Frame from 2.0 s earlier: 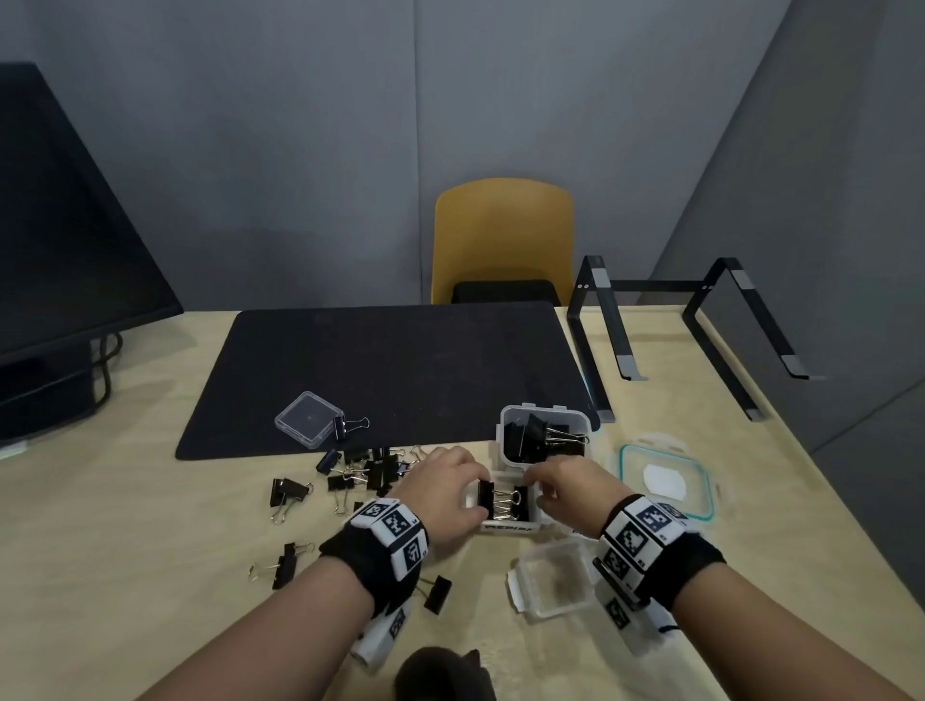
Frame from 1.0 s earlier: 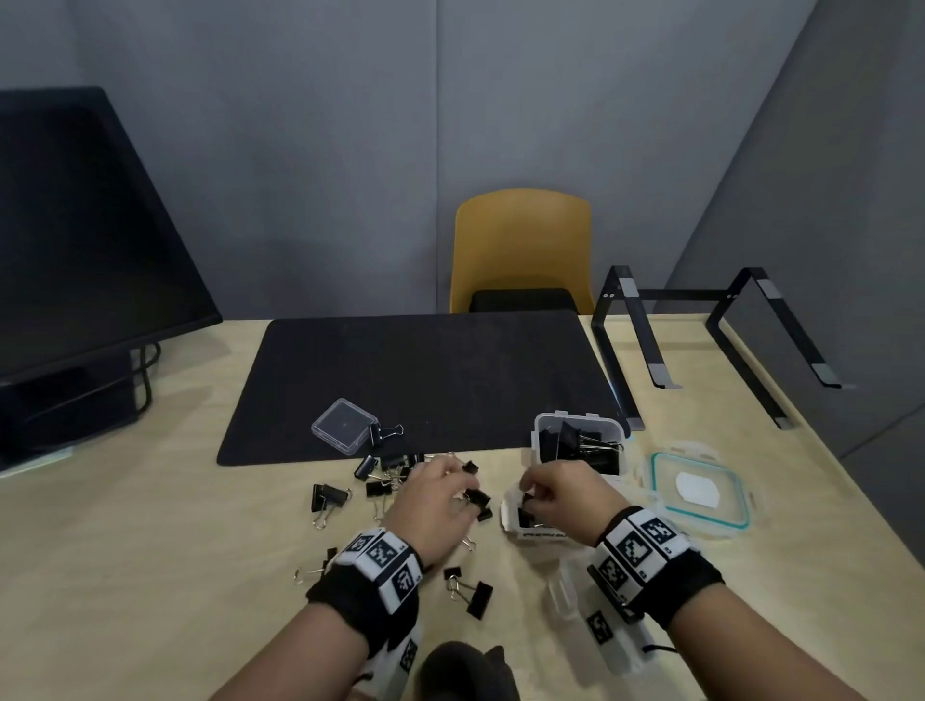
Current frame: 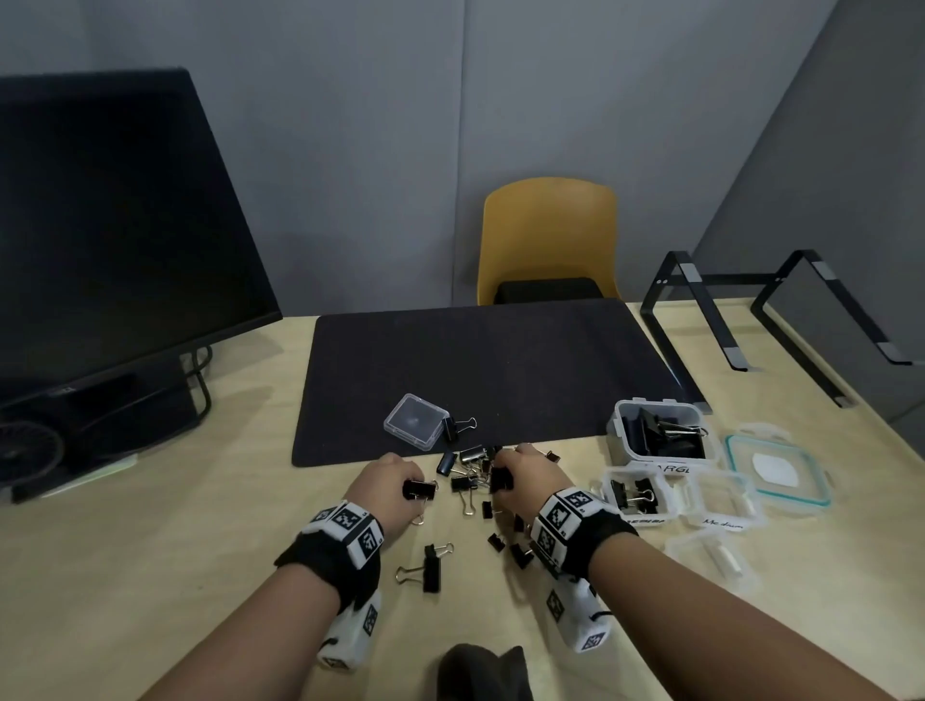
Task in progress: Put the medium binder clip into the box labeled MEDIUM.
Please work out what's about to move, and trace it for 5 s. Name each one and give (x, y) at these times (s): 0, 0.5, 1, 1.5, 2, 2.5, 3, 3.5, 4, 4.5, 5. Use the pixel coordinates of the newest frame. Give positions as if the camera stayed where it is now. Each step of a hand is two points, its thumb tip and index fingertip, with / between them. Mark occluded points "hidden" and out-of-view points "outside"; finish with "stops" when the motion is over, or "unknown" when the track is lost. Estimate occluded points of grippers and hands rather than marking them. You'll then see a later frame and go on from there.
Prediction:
medium black binder clip: (419, 490) (435, 478) (558, 464) (640, 471) (722, 470) (719, 496) (713, 494) (707, 492) (707, 492) (707, 492) hidden
medium black binder clip: (500, 478) (530, 471) (656, 470) (736, 494) (724, 502) (724, 502) (724, 502) (724, 502) (724, 502) (724, 502) hidden
medium black binder clip: (455, 428) (455, 428) (455, 428) (455, 428) (455, 428) (455, 428) (455, 428) (455, 428) (455, 429) (474, 425) (591, 440)
medium black binder clip: hidden hidden hidden hidden hidden hidden hidden (517, 464) (514, 464) (555, 443) (710, 453)
left hand: (422, 496)/(425, 476) (440, 483)/(448, 477) (555, 473)/(570, 462) (642, 469)/(637, 466) (721, 465)/(716, 455) (707, 476)/(707, 472) (597, 460)/(590, 452) (461, 455)/(452, 426) (453, 442)/(450, 408) (468, 424)/(471, 421) (593, 441)/(588, 431)
right hand: (501, 492)/(493, 462) (531, 480)/(527, 466) (661, 482)/(654, 465) (755, 502)/(742, 485) (754, 498)/(741, 468) (750, 496)/(738, 468) (675, 471)/(663, 454) (540, 473)/(529, 452) (521, 469)/(509, 450) (546, 458)/(546, 430) (709, 473)/(707, 447)

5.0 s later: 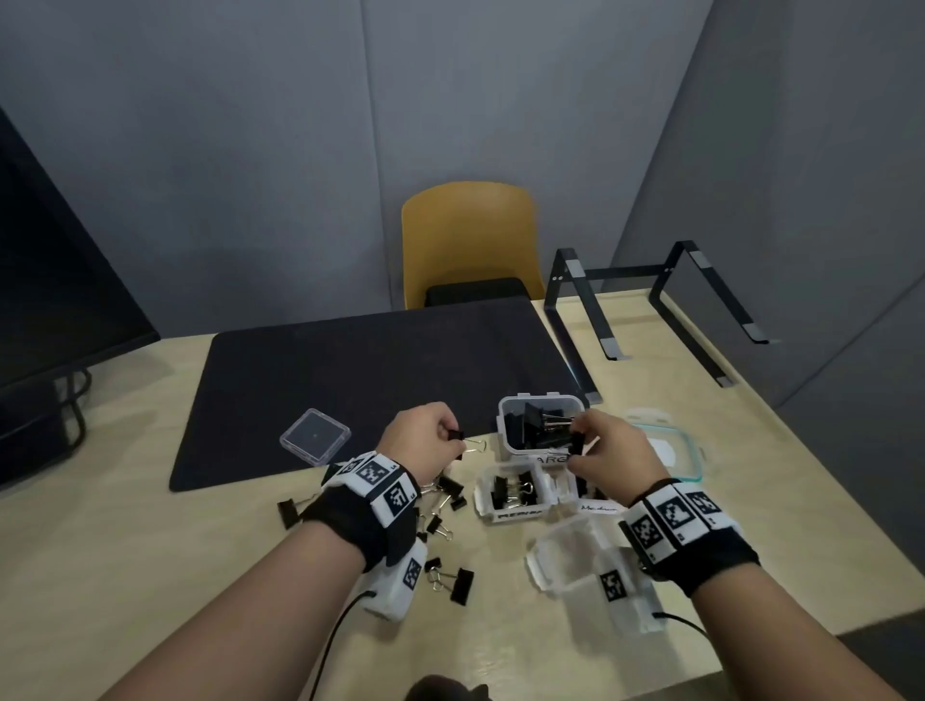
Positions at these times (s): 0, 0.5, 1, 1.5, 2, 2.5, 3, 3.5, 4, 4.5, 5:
medium black binder clip: (460, 439) (527, 455) (590, 469) (588, 488) hidden hidden hidden hidden hidden hidden hidden
medium black binder clip: (575, 442) (606, 489) (606, 489) (606, 489) hidden hidden hidden hidden hidden hidden hidden
medium black binder clip: (451, 487) (451, 487) (451, 487) (451, 487) (451, 487) (451, 487) (444, 484) (469, 468) (533, 485) (529, 491) (529, 491)
medium black binder clip: (439, 464) (439, 464) (439, 464) (439, 464) (439, 464) (439, 464) (439, 464) (439, 464) (440, 457) (489, 448) (501, 482)
left hand: (462, 440)/(458, 431) (541, 456)/(534, 446) (585, 465)/(588, 461) (588, 486)/(581, 480) (496, 481)/(495, 464) (386, 505)/(392, 487) (396, 483)/(404, 455) (426, 473)/(444, 440) (439, 467)/(447, 449) (495, 462)/(502, 432) (516, 495)/(512, 462)
right hand: (572, 461)/(571, 437) (619, 491)/(610, 460) (625, 486)/(614, 461) (621, 484)/(612, 460) (572, 479)/(562, 461) (462, 484)/(439, 469) (458, 488)/(444, 470) (471, 468)/(474, 451) (537, 486)/(536, 467) (539, 484)/(525, 473) (543, 488)/(531, 477)

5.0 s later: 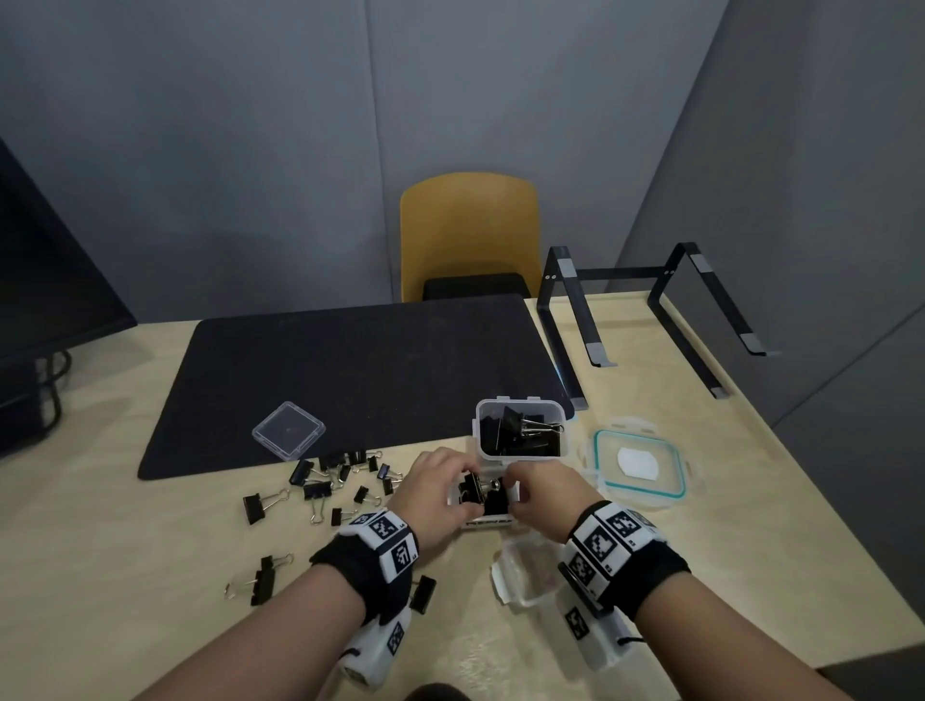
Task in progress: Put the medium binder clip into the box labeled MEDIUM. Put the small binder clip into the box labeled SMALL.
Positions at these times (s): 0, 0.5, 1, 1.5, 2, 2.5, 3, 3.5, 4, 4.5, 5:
medium black binder clip: (254, 507) (254, 507) (254, 507) (259, 505) (278, 503) (425, 491) (544, 488) hidden hidden hidden hidden
medium black binder clip: (422, 594) (422, 594) (422, 594) (420, 589) (432, 557) (555, 499) (592, 498) (593, 495) (593, 496) (580, 503) hidden
left hand: (484, 503)/(483, 467) (475, 488)/(479, 469) (366, 487)/(374, 470) (261, 528)/(258, 475) (286, 511)/(284, 492) (437, 501)/(429, 475) (550, 502)/(547, 473) (574, 497)/(570, 497) (532, 493)/(535, 468) (335, 547)/(353, 522) (259, 606)/(277, 540)
right hand: (512, 497)/(502, 485) (512, 496)/(500, 487) (445, 498)/(440, 487) (409, 615)/(417, 563) (422, 562)/(432, 541) (552, 506)/(555, 495) (593, 501)/(587, 485) (596, 497)/(588, 482) (578, 489)/(575, 473) (426, 537)/(423, 523) (364, 567)/(359, 553)

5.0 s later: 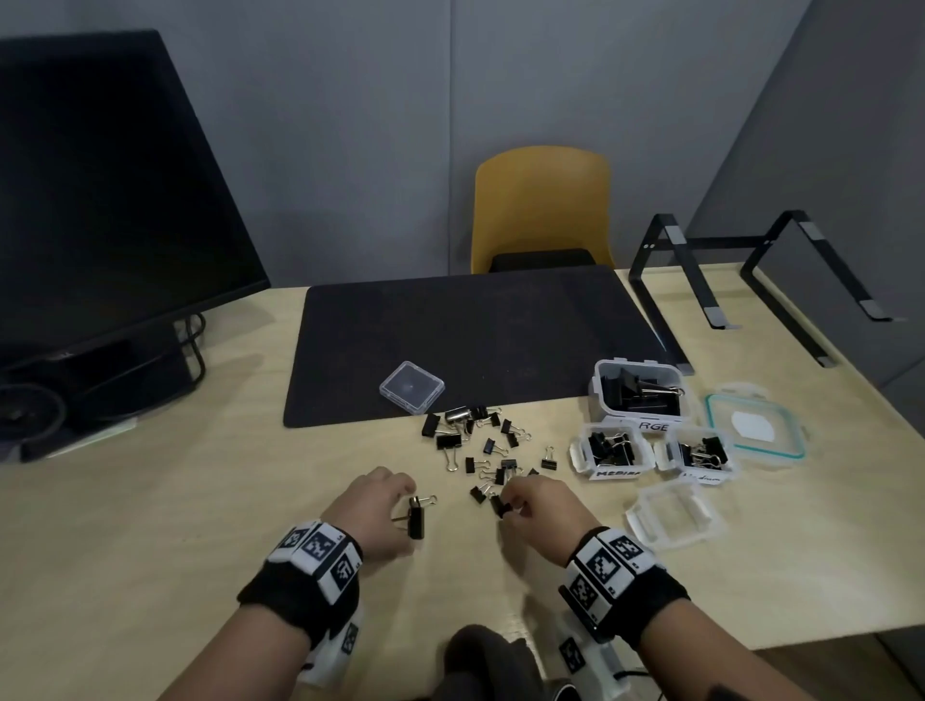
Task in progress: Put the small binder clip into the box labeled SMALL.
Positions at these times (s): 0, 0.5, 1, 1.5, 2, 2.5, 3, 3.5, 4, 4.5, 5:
medium black binder clip: (415, 523) (414, 510) (417, 469) (439, 445) (529, 434) (584, 440) (597, 430) (606, 439) (603, 444) (600, 450) hidden
medium black binder clip: (448, 441) (448, 441) (449, 450) (503, 428) (661, 412) (712, 450) (704, 455) hidden hidden hidden hidden
left hand: (415, 539)/(419, 483) (424, 522)/(433, 491) (425, 475)/(431, 449) (451, 444)/(456, 436) (539, 439)/(545, 436) (587, 447)/(597, 440) (594, 431)/(601, 427) (613, 433)/(598, 418) (602, 446)/(600, 436) (553, 433)/(550, 419) (448, 415)/(453, 398)
right hand: (510, 508)/(500, 497) (485, 465)/(477, 454) (457, 446)/(453, 435) (500, 432)/(493, 416) (656, 418)/(655, 411) (712, 433)/(725, 438) (708, 449)/(707, 443) (674, 445)/(664, 435) (640, 446)/(631, 442) (633, 432)/(622, 431) (532, 451)/(523, 442)

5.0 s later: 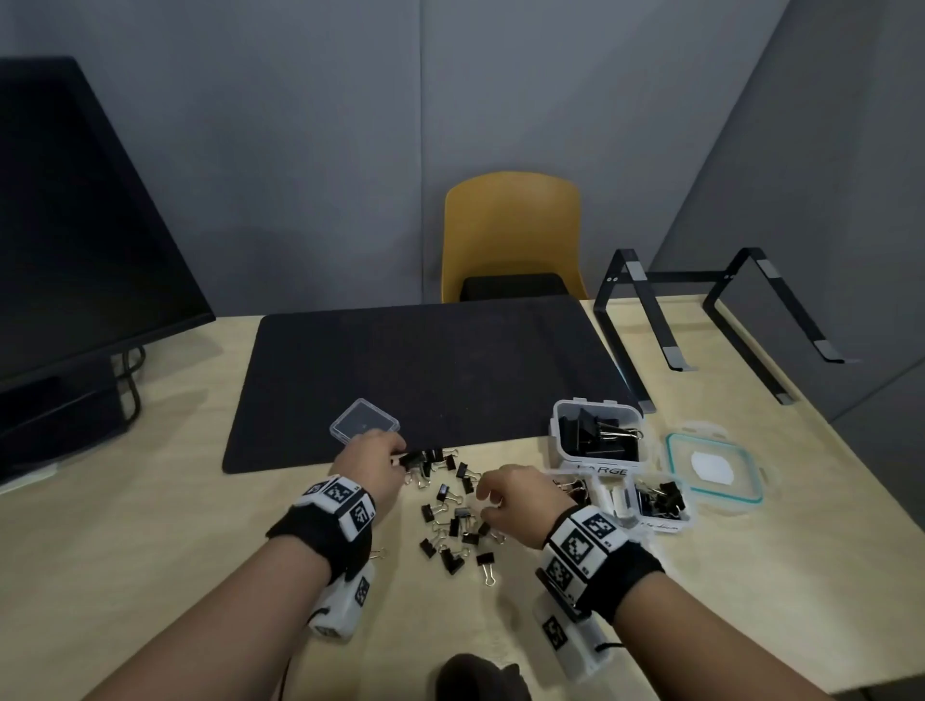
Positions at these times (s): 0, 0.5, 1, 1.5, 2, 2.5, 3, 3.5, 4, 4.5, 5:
medium black binder clip: (412, 460) (412, 463) (376, 466) (352, 499) (341, 502) (368, 513) (391, 506) (486, 495) (564, 486) (560, 492) (562, 495)
medium black binder clip: (382, 471) (382, 471) (382, 471) (382, 471) (382, 471) (403, 494) (423, 483) (562, 464) (649, 473) (695, 465) (662, 490)
left hand: (399, 459)/(406, 440) (408, 465)/(406, 464) (376, 472)/(368, 470) (355, 507)/(342, 509) (345, 509)/(331, 509) (370, 521)/(362, 519) (394, 518)/(386, 510) (482, 507)/(494, 486) (563, 494)/(568, 480) (580, 495)/(572, 476) (587, 498)/(573, 468)
right hand: (483, 503)/(476, 491) (466, 505)/(461, 492) (460, 490)/(454, 485) (416, 474)/(409, 455) (402, 481)/(408, 477) (423, 499)/(407, 471) (425, 491)/(428, 468) (562, 472)/(559, 453) (651, 482)/(641, 462) (696, 474)/(689, 458) (671, 488)/(655, 464)

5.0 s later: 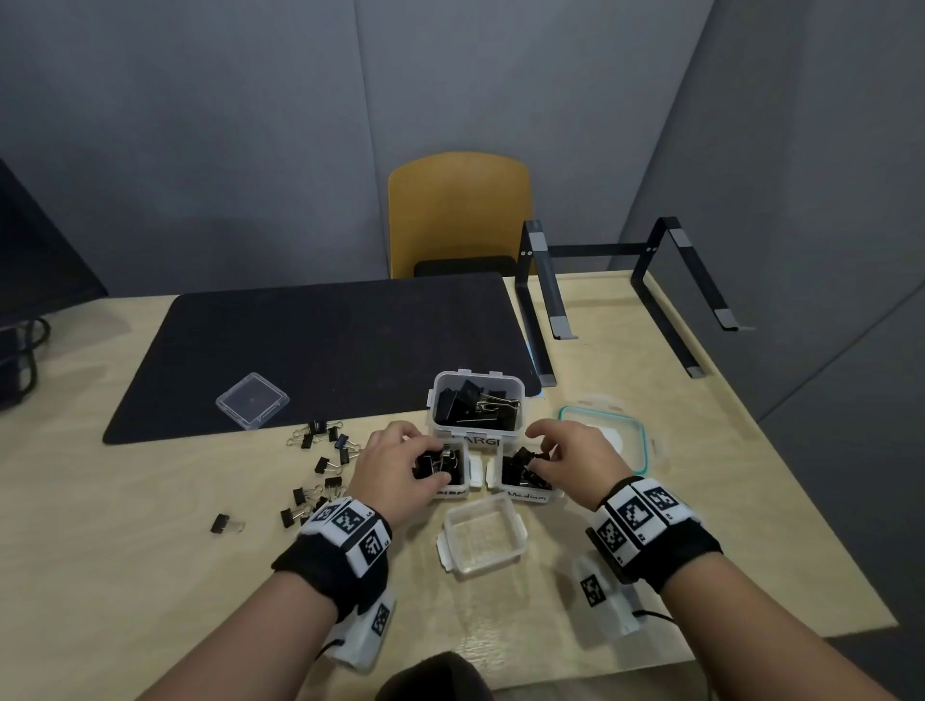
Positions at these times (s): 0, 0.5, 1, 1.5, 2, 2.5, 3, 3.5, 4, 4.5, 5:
small black binder clip: (344, 528) (344, 528) (344, 528) (344, 528) (346, 530) (363, 546) (471, 519) stops
small black binder clip: hidden hidden hidden (308, 534) (308, 534) (315, 533) (342, 527) (438, 523) (491, 541) stops
left hand: (448, 466)/(442, 438) (446, 472)/(444, 438) (373, 491)/(378, 459) (278, 525)/(293, 493) (294, 530)/(295, 510) (319, 530)/(319, 510) (338, 532)/(343, 514) (430, 528)/(439, 506) (437, 519)/(440, 489) (320, 530)/(329, 515) (325, 522)/(334, 516)
right hand: (533, 457)/(525, 433) (535, 463)/(521, 453) (499, 466)/(485, 453) (379, 510)/(370, 496) (337, 544)/(336, 511) (352, 544)/(353, 540) (459, 525)/(459, 511) (508, 526)/(509, 521) (500, 525)/(499, 514) (367, 504)/(359, 483) (365, 508)/(363, 499)

